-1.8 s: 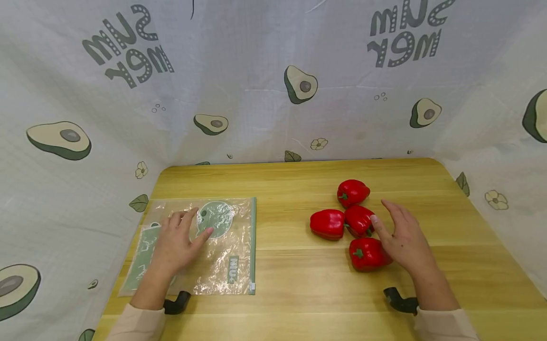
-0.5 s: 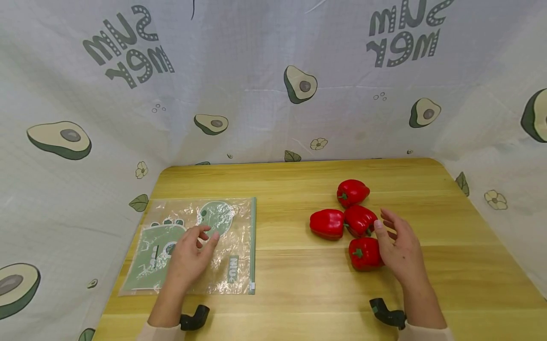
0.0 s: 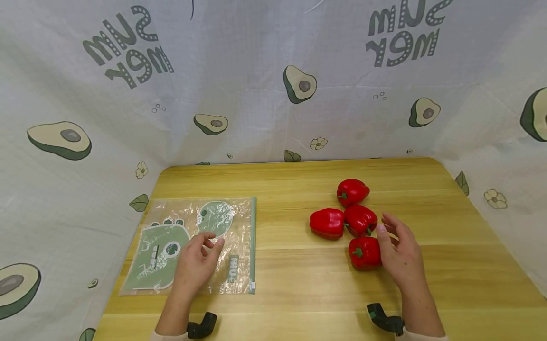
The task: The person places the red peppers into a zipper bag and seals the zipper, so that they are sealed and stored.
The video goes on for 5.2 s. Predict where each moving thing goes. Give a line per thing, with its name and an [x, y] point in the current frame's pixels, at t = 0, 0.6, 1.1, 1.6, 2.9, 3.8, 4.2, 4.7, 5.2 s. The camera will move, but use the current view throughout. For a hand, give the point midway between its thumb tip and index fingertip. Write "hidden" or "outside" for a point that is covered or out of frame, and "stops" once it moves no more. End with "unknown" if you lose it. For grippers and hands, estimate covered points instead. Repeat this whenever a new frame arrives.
clear zipper bag with green dinosaur print: [195, 245] [195, 245] [195, 245] [195, 245] [195, 244] [196, 241] [197, 239] [200, 236] [204, 234]
left hand: [228, 240] [246, 249] [260, 255] [262, 259] [251, 256] [250, 250] [249, 245] [247, 241] [250, 239]
right hand: [395, 219] [399, 226] [404, 230] [407, 233] [403, 235] [402, 235] unknown

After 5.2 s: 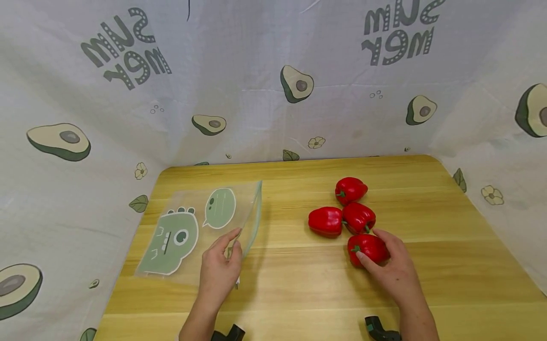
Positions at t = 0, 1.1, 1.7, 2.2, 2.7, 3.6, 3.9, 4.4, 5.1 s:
clear zipper bag with green dinosaur print: [203, 233] [208, 233] [210, 233] [211, 233] [214, 233] [217, 233] [219, 234] stops
red bell pepper: [367, 250] [364, 243] [349, 237] [340, 234] [330, 232] [303, 230] [289, 232] [281, 231] [275, 231]
left hand: [249, 238] [254, 238] [255, 239] [254, 240] [256, 240] [259, 241] [262, 242] stops
right hand: [377, 243] [378, 239] [366, 236] [357, 235] [348, 233] [325, 233] [310, 235] [300, 237] [289, 235]

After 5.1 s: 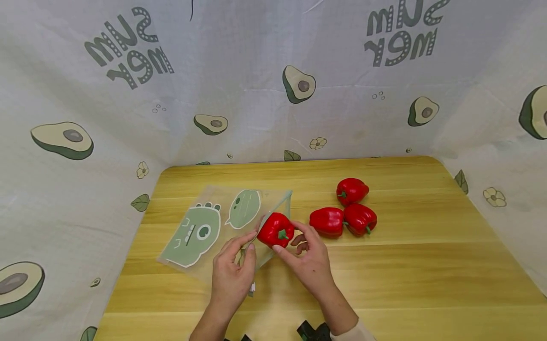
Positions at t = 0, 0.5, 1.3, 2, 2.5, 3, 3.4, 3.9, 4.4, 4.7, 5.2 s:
red bell pepper: [276, 231] [270, 231] [269, 243] stops
right hand: [290, 236] [283, 235] [280, 244] [308, 242] [341, 226] [348, 222] [343, 222] [341, 223] [337, 227] stops

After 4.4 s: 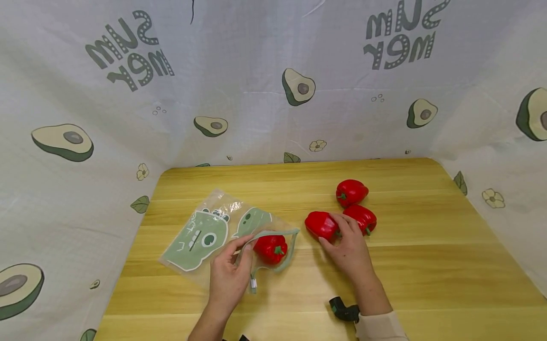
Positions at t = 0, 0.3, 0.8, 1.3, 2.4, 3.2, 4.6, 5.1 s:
clear zipper bag with green dinosaur print: [229, 241] [228, 241] [229, 241] [229, 241] [229, 241] [228, 242] [224, 248] [220, 254]
red bell pepper: [271, 248] [271, 248] [271, 248] [271, 248] [271, 248] [271, 248] [262, 243] [259, 236]
red bell pepper: [322, 225] [322, 228] [320, 230] [319, 234] [301, 260] [292, 256] [290, 256] [282, 248]
right hand: [336, 228] [337, 229] [338, 230] [337, 233] [318, 258] [307, 256] [305, 254] [301, 248]

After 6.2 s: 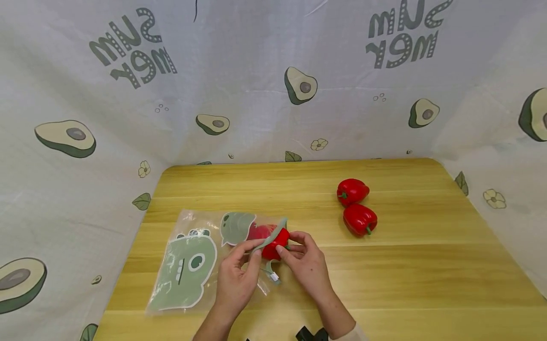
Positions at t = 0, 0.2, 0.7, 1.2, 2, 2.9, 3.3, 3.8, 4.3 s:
red bell pepper: [256, 237] [255, 237] [238, 241] [236, 238] stops
right hand: [293, 241] [292, 241] [290, 242] [304, 242] [356, 229] [381, 221] [379, 221] [377, 224] [375, 226]

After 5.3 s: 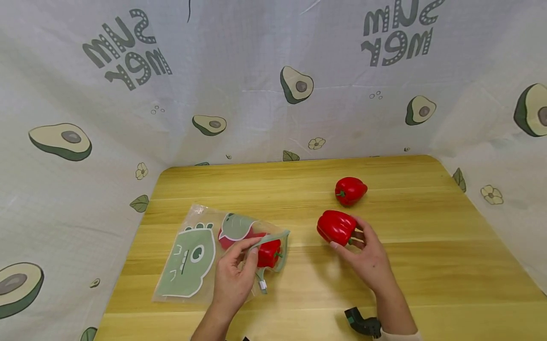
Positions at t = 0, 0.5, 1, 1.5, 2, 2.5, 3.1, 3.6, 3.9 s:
red bell pepper: [234, 237] [234, 237] [234, 237] [234, 237] [234, 237] [234, 237] [234, 237] [224, 234] [216, 233]
red bell pepper: [266, 252] [266, 252] [266, 252] [266, 252] [266, 252] [266, 252] [266, 252] [253, 251] [247, 247]
red bell pepper: [337, 227] [326, 236] [313, 246] [303, 254] [297, 257] [289, 256] [290, 263] [279, 264] [275, 260]
right hand: [352, 229] [341, 238] [328, 249] [316, 257] [310, 261] [302, 260] [303, 266] [292, 266] [287, 263]

